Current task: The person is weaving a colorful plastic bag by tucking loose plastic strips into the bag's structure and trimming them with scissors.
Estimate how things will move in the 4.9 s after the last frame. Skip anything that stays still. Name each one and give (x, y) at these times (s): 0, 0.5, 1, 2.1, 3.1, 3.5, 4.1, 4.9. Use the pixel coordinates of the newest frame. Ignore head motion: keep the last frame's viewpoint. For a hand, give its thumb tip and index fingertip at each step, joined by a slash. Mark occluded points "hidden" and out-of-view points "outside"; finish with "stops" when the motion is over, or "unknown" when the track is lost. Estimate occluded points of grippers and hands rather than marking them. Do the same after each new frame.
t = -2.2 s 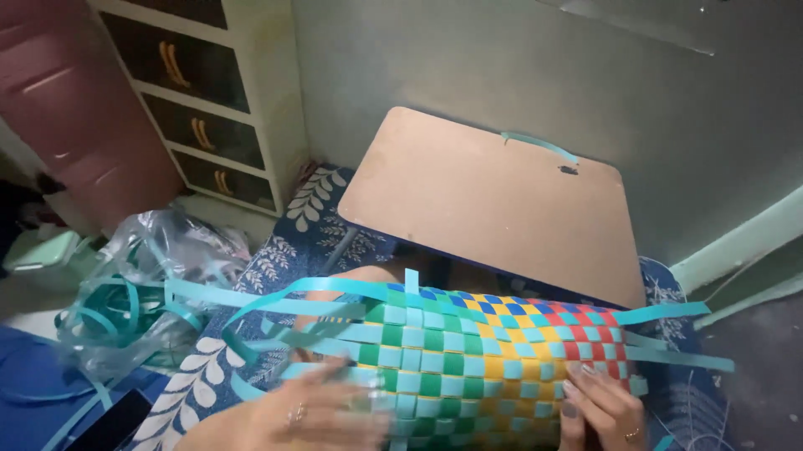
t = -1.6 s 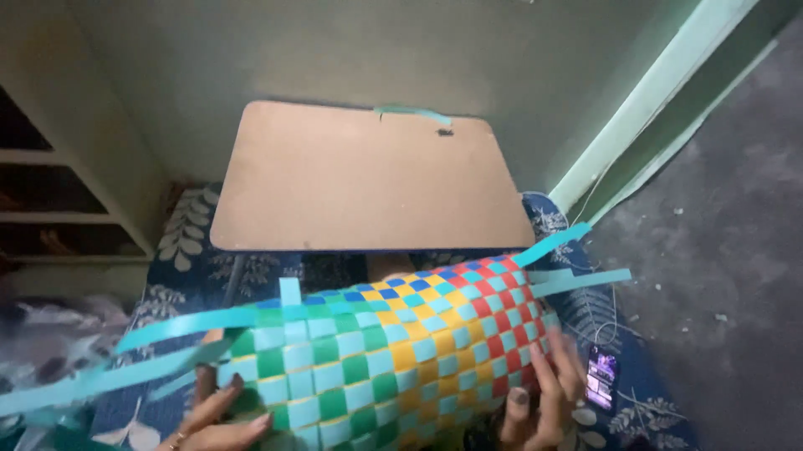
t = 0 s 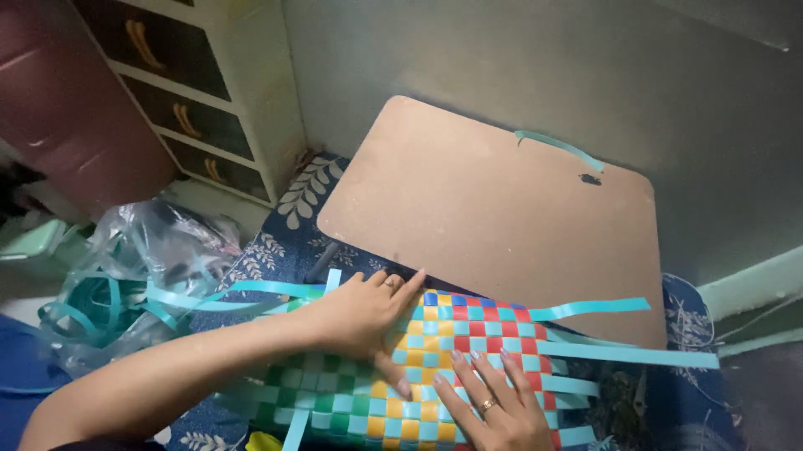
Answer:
colorful woven plastic bag: (408, 370) (405, 379) (395, 399) (415, 416) (472, 270) (471, 247) (485, 204) (485, 204)
left hand: (402, 397)/(421, 266) (410, 379)/(385, 325) (410, 400)/(379, 356) (340, 434)/(356, 392) (429, 344)/(448, 294) (459, 315)/(483, 280) (342, 252)/(325, 241) (366, 262)/(364, 257)
right hand: (451, 399)/(436, 378) (437, 428)/(443, 380) (453, 396)/(462, 317) outside/(482, 409) (576, 373)/(560, 313) (542, 347)/(554, 278) (546, 318)/(546, 316) (547, 352)/(536, 363)

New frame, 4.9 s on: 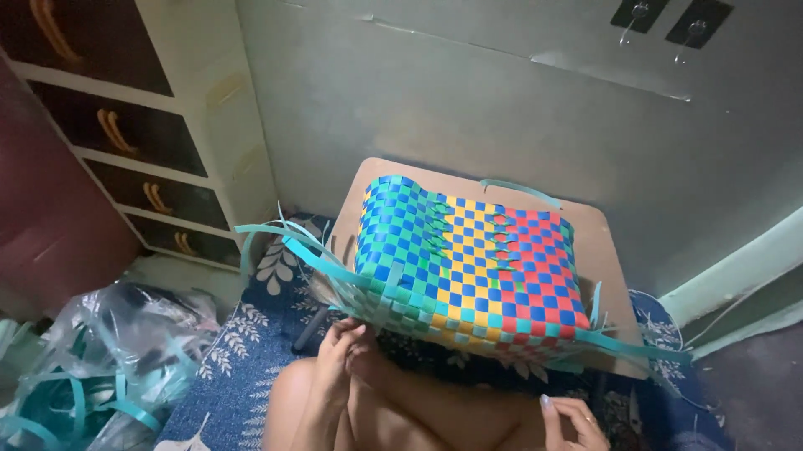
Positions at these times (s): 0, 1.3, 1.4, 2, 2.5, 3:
left hand: (362, 329)/(358, 323) (352, 311)/(331, 284) (365, 310)/(336, 267) (303, 314)/(299, 305) (322, 354)/(312, 352) (510, 373)/(536, 342)
right hand: (550, 397)/(542, 409) (572, 382)/(594, 375) (557, 379)/(596, 364) (590, 394)/(589, 399) (563, 435)/(576, 416) (571, 427)/(585, 414)

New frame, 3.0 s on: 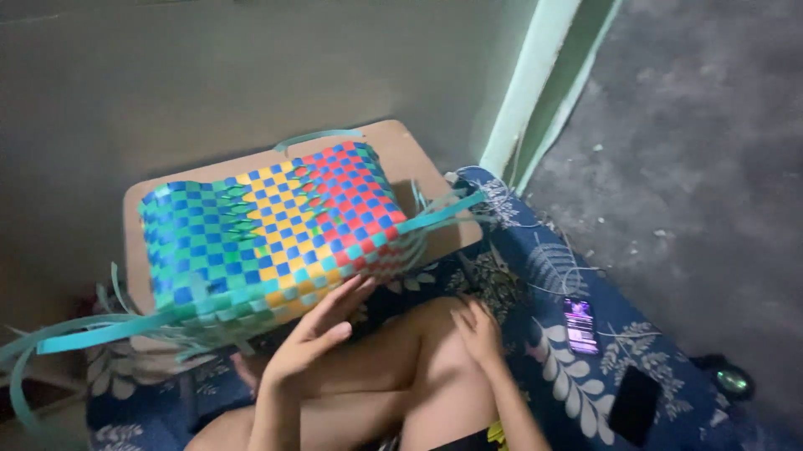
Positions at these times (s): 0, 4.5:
right hand: (456, 315)/(462, 297) (597, 217)/(592, 236)

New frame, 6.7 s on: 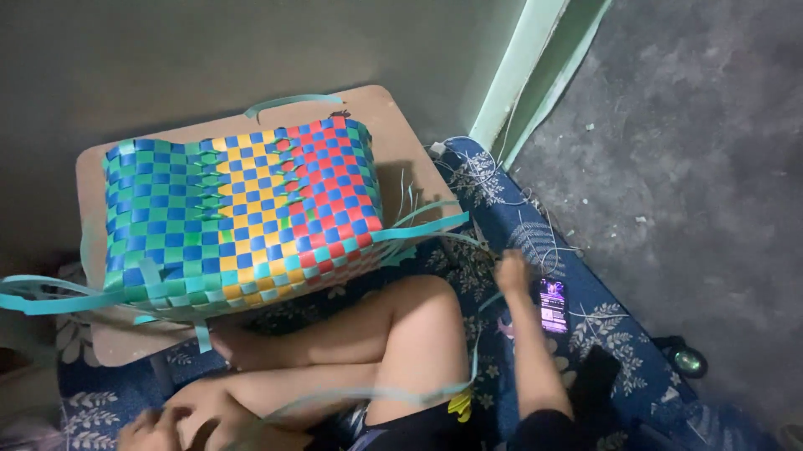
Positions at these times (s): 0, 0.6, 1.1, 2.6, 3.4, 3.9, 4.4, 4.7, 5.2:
long teal plastic strip: (364, 395) (331, 414) (266, 439) (419, 318) (353, 277) (345, 364) (425, 305) (467, 287) (477, 250)
gold-handled scissors: hidden (487, 278) (554, 307) (462, 355) (508, 347) hidden hidden hidden hidden
left hand: (225, 422)/(203, 399) (437, 402)/(444, 394) (450, 423)/(452, 408) (401, 335)/(409, 323) (359, 291)/(376, 286) (402, 324)/(415, 317) (371, 354)/(368, 370) (356, 377)/(367, 375) (365, 353)/(379, 345)
right hand: (508, 261)/(507, 257) (498, 281)/(494, 285) (524, 318)/(539, 306) (491, 383)/(444, 347) (508, 354)/(495, 340) (468, 294)/(457, 281) (543, 229)/(513, 229) (623, 203)/(588, 203) (647, 209)/(620, 214)

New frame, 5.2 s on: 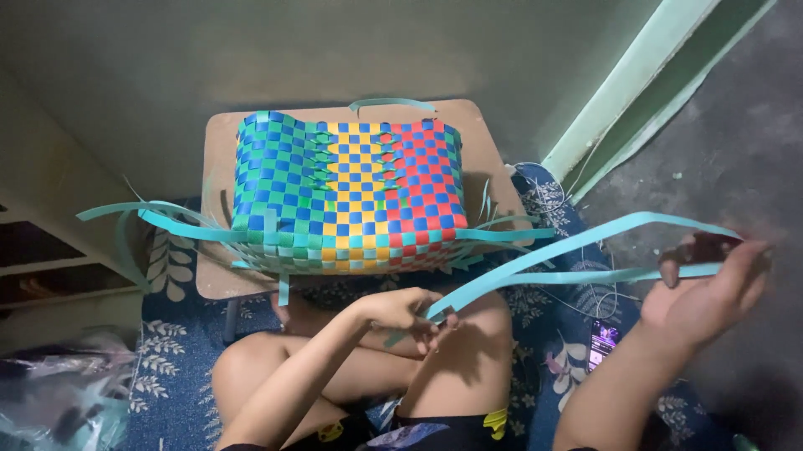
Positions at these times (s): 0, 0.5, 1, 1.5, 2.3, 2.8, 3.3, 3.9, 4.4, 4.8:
long teal plastic strip: (571, 257) (597, 292) (591, 285) (574, 284) (551, 288) (519, 299) (496, 302) (483, 305) (483, 317) (477, 325)
left hand: (439, 332)/(452, 328) (437, 329)/(444, 328) (432, 304)/(431, 317) (428, 301)/(419, 315) (413, 293)/(391, 307) (386, 302)/(386, 294) (372, 304)/(364, 309) (371, 310)/(348, 320) (369, 327)/(355, 337) (369, 332)/(355, 340)
right hand: (764, 246)/(729, 249) (783, 262)/(769, 260) (761, 249)/(760, 252) (768, 256)/(747, 239) (742, 276)/(759, 258) (701, 280)/(700, 273) (678, 289)/(653, 259) (663, 285)/(640, 275) (640, 289)/(640, 292) (633, 304)/(624, 302)

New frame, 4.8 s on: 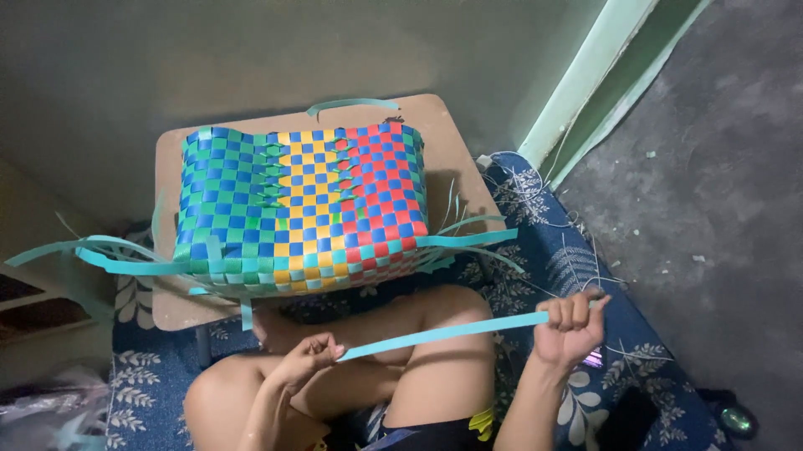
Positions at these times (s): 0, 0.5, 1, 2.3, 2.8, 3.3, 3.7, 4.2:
long teal plastic strip: (449, 332) (430, 331) (357, 368) (395, 311) (354, 311) (364, 329) (375, 339) (359, 316)
gold-handled scissors: hidden hidden hidden (571, 359) (512, 364) (434, 371) (440, 363) (529, 324)
left hand: (343, 347)/(329, 357) (352, 353)/(342, 341) (454, 346)/(456, 308) (389, 320)/(396, 335) (344, 319)/(357, 332) (362, 333)/(370, 343) (373, 339)/(368, 353) (347, 328)/(358, 342)
right hand: (603, 299)/(594, 298) (535, 310)/(535, 325) (453, 325)/(440, 327) (549, 376)/(541, 391) unknown

